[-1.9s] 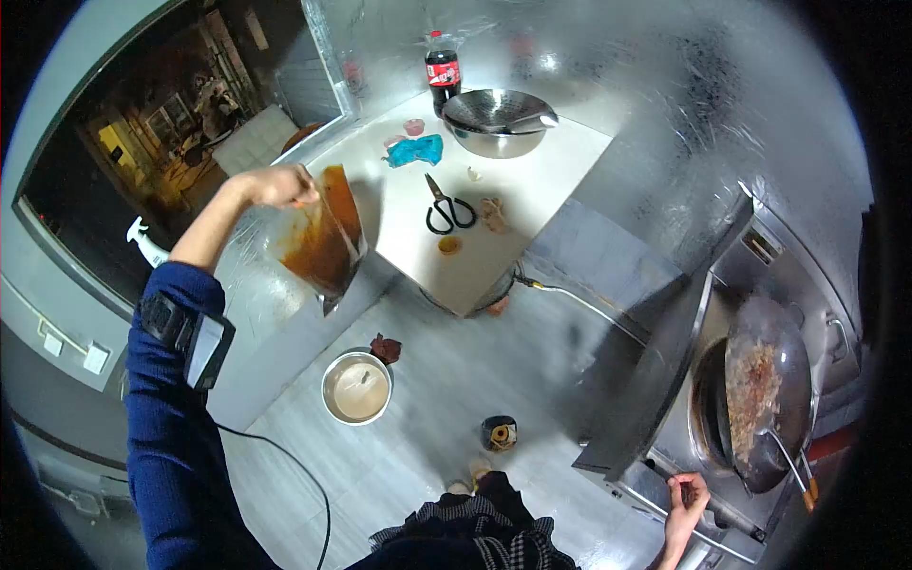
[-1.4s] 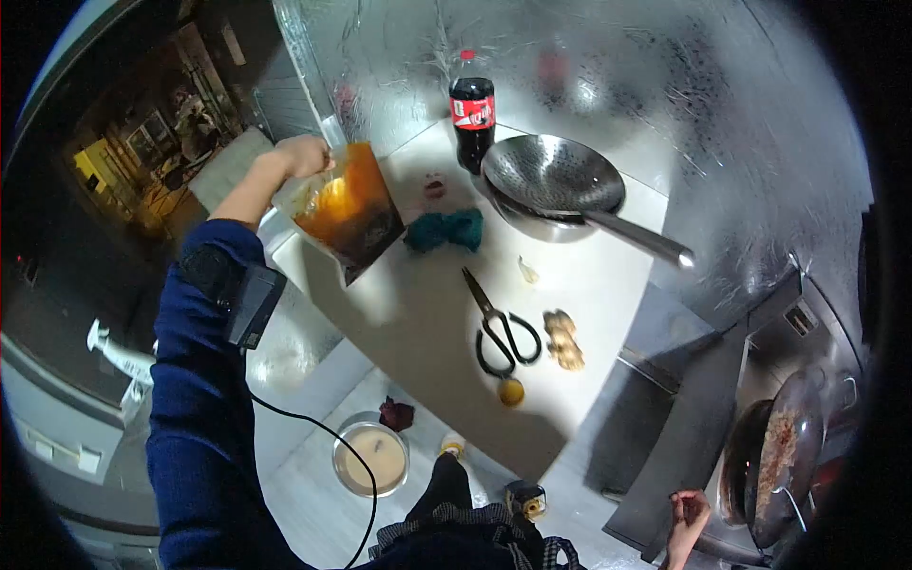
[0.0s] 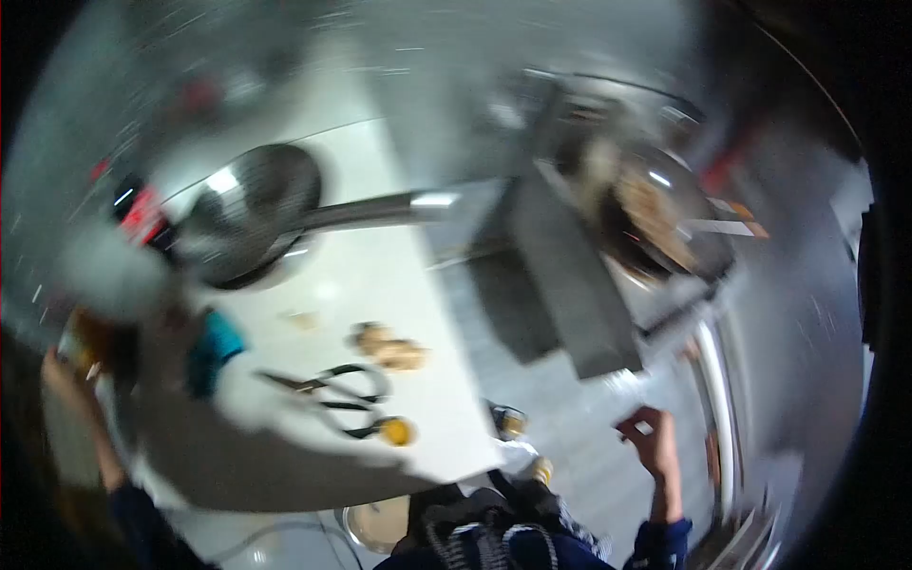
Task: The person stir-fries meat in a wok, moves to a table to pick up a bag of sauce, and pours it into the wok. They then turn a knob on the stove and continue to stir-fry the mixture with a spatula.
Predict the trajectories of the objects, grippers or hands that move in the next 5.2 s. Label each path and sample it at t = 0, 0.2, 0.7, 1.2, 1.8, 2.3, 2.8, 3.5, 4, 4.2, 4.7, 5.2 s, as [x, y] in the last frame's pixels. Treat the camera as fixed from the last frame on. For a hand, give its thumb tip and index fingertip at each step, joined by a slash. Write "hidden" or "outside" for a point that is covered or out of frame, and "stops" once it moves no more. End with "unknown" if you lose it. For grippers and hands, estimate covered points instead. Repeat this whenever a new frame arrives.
metal spatula with orange handle: [717, 227] [717, 227] [717, 227] [717, 227] [740, 200] [702, 207] [763, 226] [748, 197] [713, 213] [748, 210] [746, 205] [701, 210]
left hand: [60, 356]/[57, 347] [89, 440]/[67, 408] unknown
right hand: [623, 427]/[626, 427] [699, 440]/[699, 438] [770, 413]/[772, 408] [776, 254]/[780, 236] [772, 202]/[770, 197] [736, 209]/[738, 209] [795, 231]/[794, 220] [767, 190]/[774, 194] [749, 214]/[746, 205] [778, 211]/[778, 200] [768, 202]/[775, 204] [739, 217]/[741, 215]

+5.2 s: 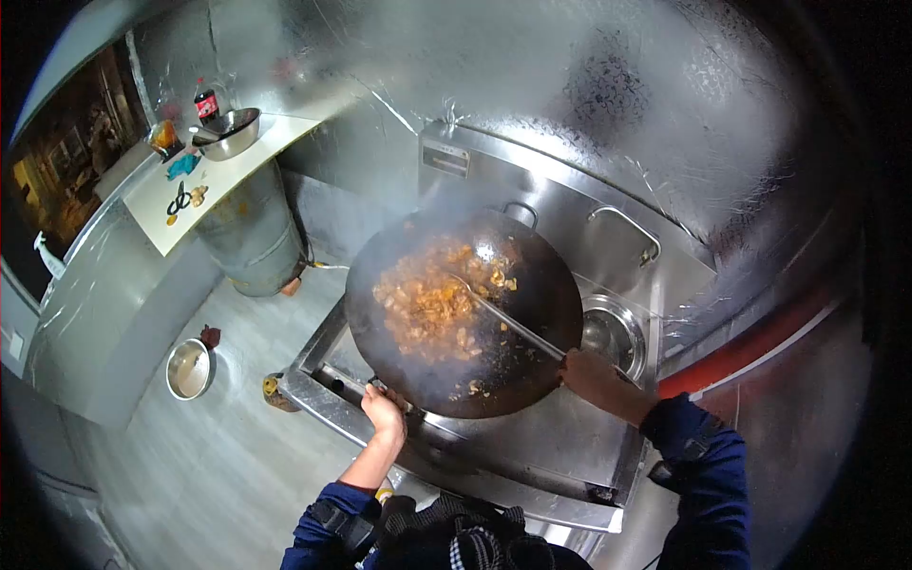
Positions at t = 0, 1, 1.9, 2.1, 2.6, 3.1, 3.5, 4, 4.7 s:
large black wok: [463, 312] [452, 299] [438, 314] [442, 313] [464, 303] [429, 322] [408, 319] [431, 311] [468, 310]
metal spatula with orange handle: [520, 329] [569, 288] [510, 350] [546, 318] [519, 322] [421, 258] [352, 279] [565, 316] [535, 354]
right hand: [562, 373]/[578, 375] [612, 291]/[632, 301] [574, 384]/[579, 379] [597, 335]/[615, 335] [550, 347]/[566, 363] [412, 268]/[438, 259] [314, 272]/[309, 262] [620, 310]/[637, 325] [599, 390]/[589, 370]

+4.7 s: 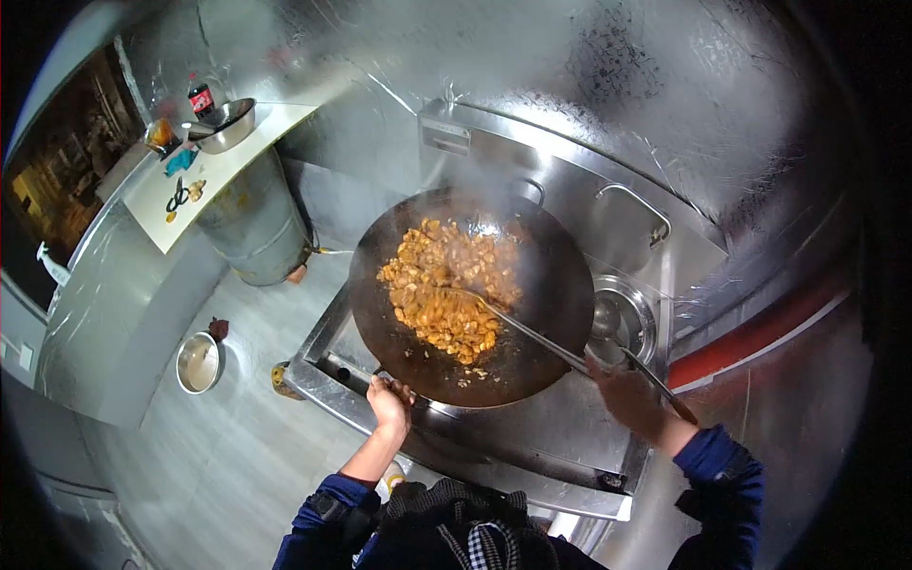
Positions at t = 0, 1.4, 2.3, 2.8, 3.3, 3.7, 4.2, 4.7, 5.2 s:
large black wok: [470, 296] [457, 298] [441, 290] [453, 291] [460, 294] [440, 296] [452, 293] [453, 300] [427, 304]
metal spatula with orange handle: [542, 341] [519, 353] [432, 165] [494, 254] [583, 390] [556, 302] [527, 294] [518, 334] [457, 430]
right hand: [608, 379]/[598, 357] [585, 395]/[575, 367] [473, 124]/[475, 107] [565, 212]/[566, 208] [649, 422]/[661, 403] [622, 312]/[650, 330] [567, 316]/[587, 324] [596, 378]/[600, 371] [556, 524]/[557, 494]

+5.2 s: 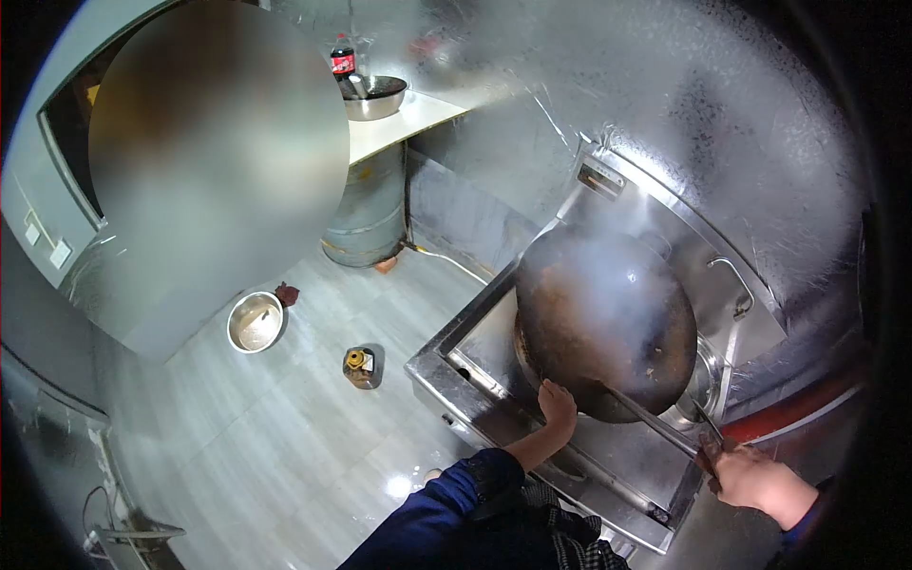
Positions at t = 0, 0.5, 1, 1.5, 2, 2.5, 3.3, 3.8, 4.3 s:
large black wok: [606, 322] [606, 319] [623, 320] [629, 325] [624, 324] [622, 320] [624, 325] [616, 323] [615, 320]
metal spatula with orange handle: [653, 422] [645, 339] [712, 356] [662, 354] [701, 396] [738, 328] [699, 354] [663, 339] [617, 350]
right hand: [723, 483]/[718, 465] [690, 376]/[687, 373] [753, 357]/[750, 371] [702, 399]/[702, 392] [755, 427]/[754, 411] [774, 333]/[780, 339] [752, 398]/[754, 379] [698, 370]/[703, 367] [652, 384]/[647, 404]

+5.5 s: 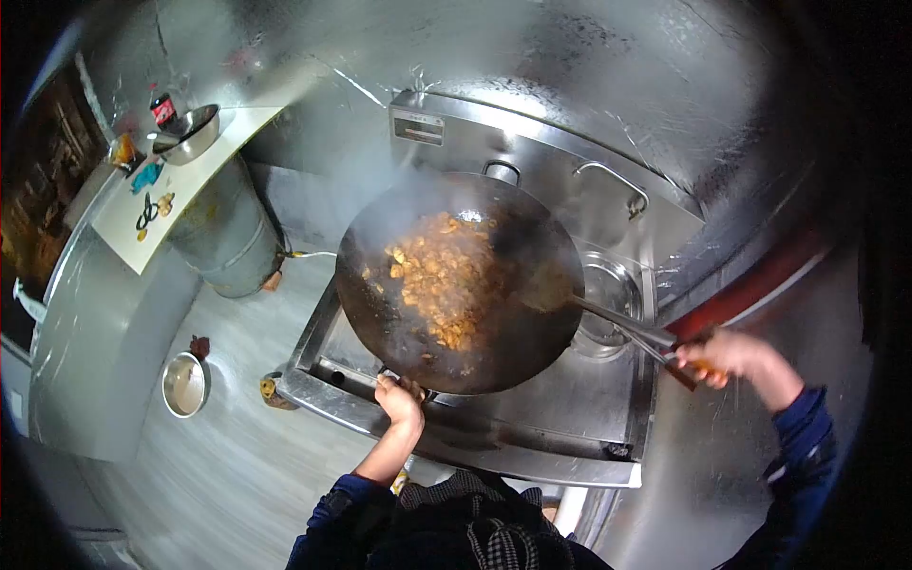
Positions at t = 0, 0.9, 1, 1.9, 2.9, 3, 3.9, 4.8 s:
metal spatula with orange handle: [620, 321] [588, 343] [595, 368] [538, 272] [566, 265] [532, 259] [528, 376] [447, 338]
left hand: [380, 373]/[396, 379] [379, 374]/[395, 380] [379, 374]/[395, 380] [379, 374]/[394, 381] [379, 375]/[395, 379] [378, 375]/[394, 380] [365, 362]/[379, 370] [372, 369]/[388, 380]
right hand: [678, 354]/[685, 368] [686, 397]/[686, 365] [693, 416]/[687, 381] [598, 287]/[601, 295] [622, 285]/[627, 288] [585, 286]/[588, 283] [616, 422]/[612, 394] [481, 376]/[480, 396]

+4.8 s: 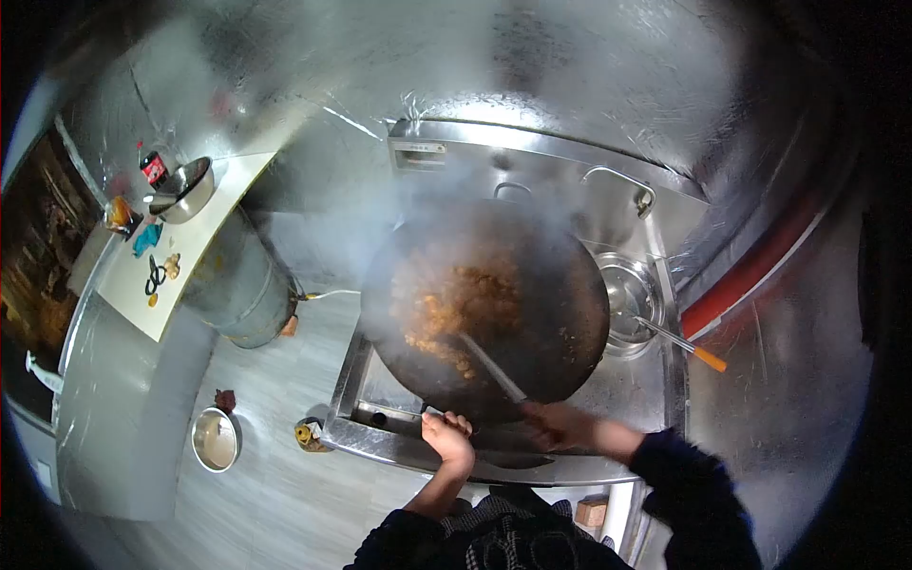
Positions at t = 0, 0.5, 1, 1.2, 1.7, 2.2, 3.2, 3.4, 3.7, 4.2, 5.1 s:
metal spatula with orange handle: [493, 369] [534, 387] [648, 315] [580, 302] [615, 324] [555, 277] [561, 361] [547, 358] [564, 364] [588, 373] [584, 380]
stove control knob: hidden hidden hidden hidden hidden hidden hidden hidden [429, 489] [458, 468] [457, 472]
left hand: [423, 411]/[441, 419] [423, 412]/[441, 418] [423, 412]/[438, 417] [421, 412]/[438, 416] [420, 413]/[437, 417] [419, 413]/[436, 418] [422, 412]/[441, 418] [417, 437]/[430, 434] [433, 505]/[429, 505] [455, 470]/[451, 472] [455, 472]/[448, 474]
right hand: [532, 400]/[533, 419] [581, 446]/[582, 454] [697, 328]/[713, 336] [631, 317]/[643, 319] [698, 346]/[703, 328] [618, 282]/[628, 288] [638, 391]/[633, 374] [625, 387]/[624, 372] [633, 398]/[637, 388] [624, 410]/[632, 391] [621, 417]/[632, 405]

